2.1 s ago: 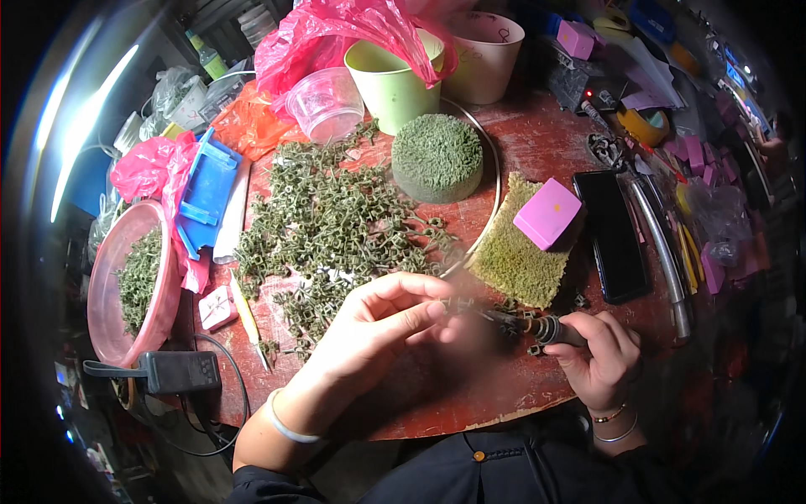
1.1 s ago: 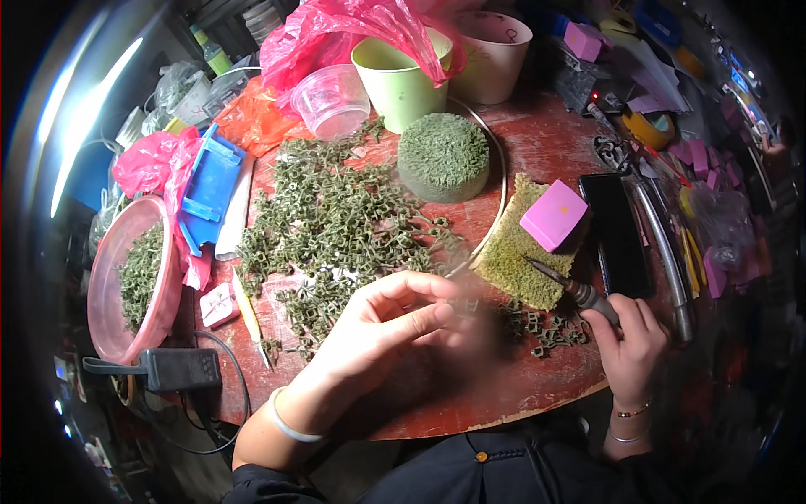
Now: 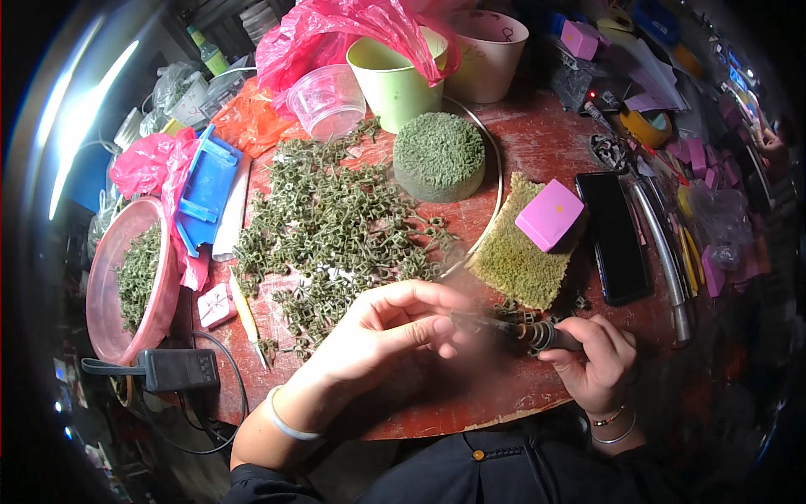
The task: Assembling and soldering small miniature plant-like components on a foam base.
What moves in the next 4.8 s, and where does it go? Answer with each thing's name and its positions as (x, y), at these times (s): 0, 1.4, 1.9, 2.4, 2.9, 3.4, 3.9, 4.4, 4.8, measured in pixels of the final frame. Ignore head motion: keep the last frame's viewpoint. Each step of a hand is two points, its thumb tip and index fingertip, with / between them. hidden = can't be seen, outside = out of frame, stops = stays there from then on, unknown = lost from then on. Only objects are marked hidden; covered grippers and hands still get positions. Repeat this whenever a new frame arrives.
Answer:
soldering iron: (543, 335) (541, 338) (552, 333) (574, 299) (549, 331) (544, 330) (574, 297) stops
small green molded piece: (462, 320) (461, 321) (462, 321) (451, 316) (456, 313) (456, 315) (441, 313) hidden hidden
left hand: (445, 325)/(460, 306) (445, 327)/(461, 309) (445, 323)/(459, 308) (430, 313)/(441, 300) (444, 324)/(448, 302) (446, 328)/(450, 306) (445, 330)/(447, 304) (429, 309)/(430, 288) (432, 319)/(439, 300)
right hand: (535, 352)/(563, 326) (533, 354)/(561, 327) (544, 351)/(574, 325) (577, 316)/(603, 304) (540, 348)/(570, 321) (535, 348)/(565, 324) (574, 316)/(601, 306) stops

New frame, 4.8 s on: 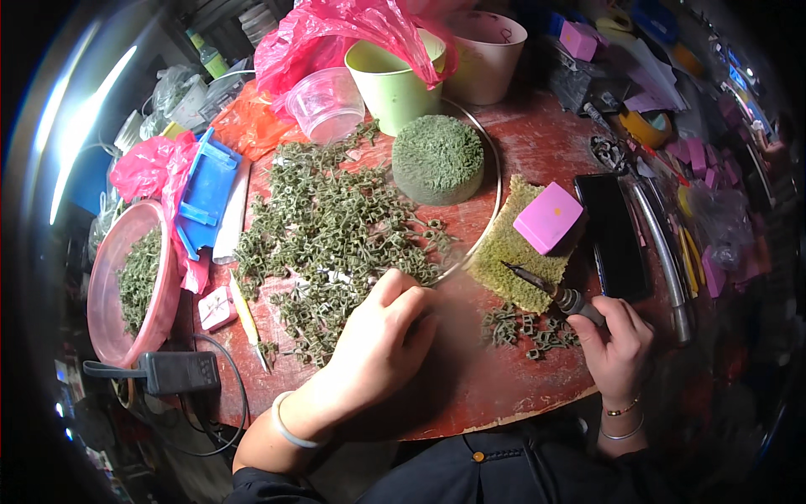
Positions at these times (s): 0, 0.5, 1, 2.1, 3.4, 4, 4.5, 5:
soldering iron: (570, 301) (568, 314) (582, 296) (546, 333) (550, 332) (540, 338) (539, 339) (550, 336)
left hand: (431, 322)/(438, 303) (428, 325)/(436, 306) (443, 319)/(444, 301) (440, 320)/(455, 300) (447, 334)/(461, 308) (450, 339)/(450, 321) stops
right hand: (569, 315)/(594, 306) (569, 332)/(598, 327) (584, 315)/(607, 302) (537, 350)/(565, 323) (541, 347)/(569, 320) (534, 354)/(559, 330) (532, 355)/(559, 332) (540, 352)/(568, 329)

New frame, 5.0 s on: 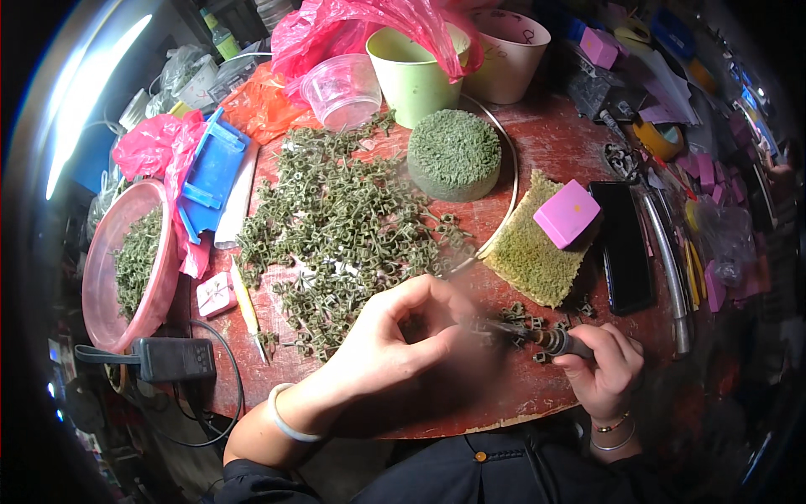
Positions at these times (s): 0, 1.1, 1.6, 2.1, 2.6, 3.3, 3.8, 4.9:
soldering iron: (558, 340) (552, 339) (551, 338) (560, 335) (581, 306) (582, 309) (578, 311) (574, 313)
left hand: (458, 336)/(460, 316) (457, 334)/(457, 313) (455, 334)/(455, 313) (453, 332)/(453, 313) (456, 334)/(453, 312) (421, 282)/(417, 278) (430, 303)/(433, 268) (429, 309)/(421, 297)
right hand: (547, 355)/(575, 334) (544, 356)/(572, 331) (542, 355)/(570, 332) (553, 350)/(581, 328) (583, 322)/(607, 312) (577, 322)/(603, 311) (571, 325)/(597, 314) (566, 329)/(594, 316)

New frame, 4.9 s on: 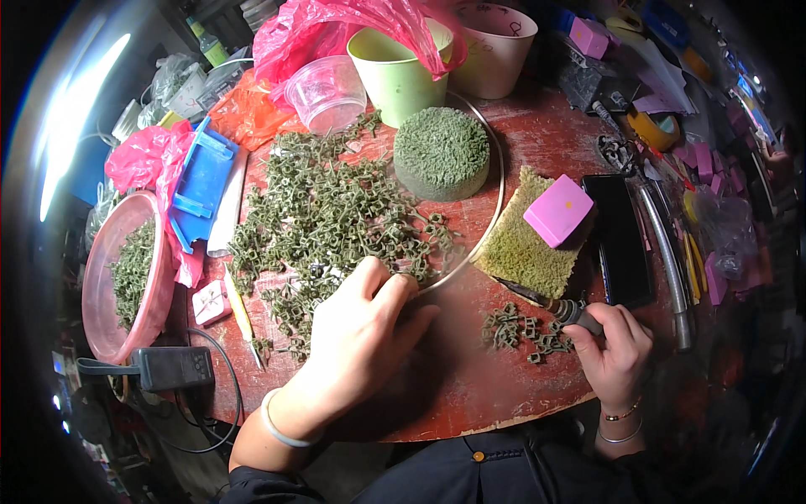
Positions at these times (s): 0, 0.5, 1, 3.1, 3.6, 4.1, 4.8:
soldering iron: (569, 311) (569, 312) (568, 311) (569, 309) (578, 300) (582, 298) (576, 301)
small green molded piece: hidden hidden hidden (416, 301) (422, 323) (448, 322) (446, 322)
left hand: (420, 311)/(410, 300) (414, 301)/(411, 292) (417, 317)/(410, 303) (394, 287)/(400, 290) (406, 297)/(418, 305) (434, 301)/(446, 298) (433, 305)/(445, 301)
right hand: (562, 328)/(590, 314) (562, 328)/(590, 314) (562, 328)/(590, 314) (564, 326)/(593, 312) (575, 314)/(601, 306) stops

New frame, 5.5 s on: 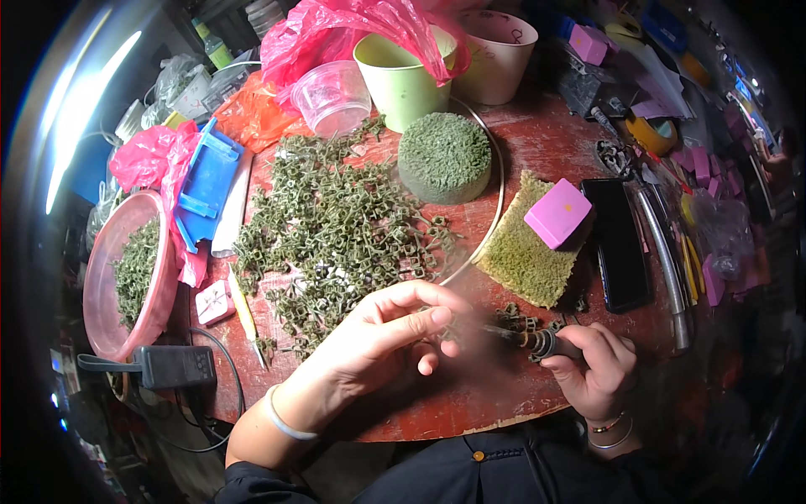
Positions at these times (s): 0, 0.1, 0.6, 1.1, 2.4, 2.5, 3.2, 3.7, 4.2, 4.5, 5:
soldering iron: (544, 344) (540, 344) (543, 347) (535, 352) (584, 304) (576, 301) (558, 321) (576, 309) (552, 334) (548, 333) (545, 332)
small green molded piece: (452, 329) (451, 330) (453, 330) (454, 330) (449, 317) (447, 316) (444, 307) (440, 304) (444, 307) stops
left hand: (444, 310)/(456, 310) (442, 310)/(455, 310) (441, 314)/(456, 310) (444, 314)/(455, 311) (435, 310)/(450, 300) (433, 308)/(447, 301) (426, 304)/(440, 287) (424, 292)/(442, 288) (426, 294)/(445, 296) stops
right hand: (535, 360)/(563, 335) (534, 359)/(561, 335) (535, 361)/(563, 337) (528, 366)/(555, 344) (581, 319)/(605, 310) (576, 318)/(601, 308) (551, 336)/(580, 317) (566, 326)/(592, 311) (540, 352)/(571, 323) (537, 350)/(567, 323) (533, 349)/(564, 323)

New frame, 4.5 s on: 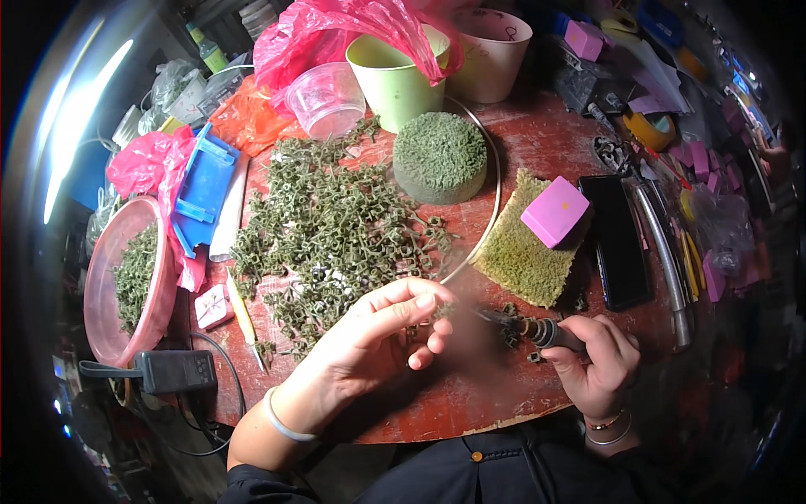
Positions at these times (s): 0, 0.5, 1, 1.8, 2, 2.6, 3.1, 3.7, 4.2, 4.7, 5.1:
soldering iron: (547, 333) (543, 332) (575, 313) (577, 312) (557, 330) (538, 339) (537, 339) (577, 298) (573, 300) (574, 299) (588, 296)
small green molded piece: (443, 309) (444, 310) (443, 307) (444, 309) (449, 313) (455, 325) (454, 325) (391, 289) (405, 285) hidden hidden
left hand: (425, 297)/(445, 298) (424, 297)/(444, 301) (426, 296)/(443, 297) (443, 321)/(442, 305) (450, 331)/(445, 307) (449, 340)/(450, 319) (453, 344)/(451, 320) (417, 291)/(416, 278) (414, 298)/(413, 275) (405, 283)/(404, 263) (430, 302)/(447, 297)
right hand: (536, 350)/(566, 323) (532, 349)/(563, 323) (564, 331)/(594, 312) (568, 326)/(596, 309) (546, 346)/(576, 320) (531, 356)/(559, 332) (528, 357)/(557, 332) (576, 311)/(602, 301) (569, 314)/(596, 304) (570, 313)/(598, 303) (584, 312)/(608, 304)

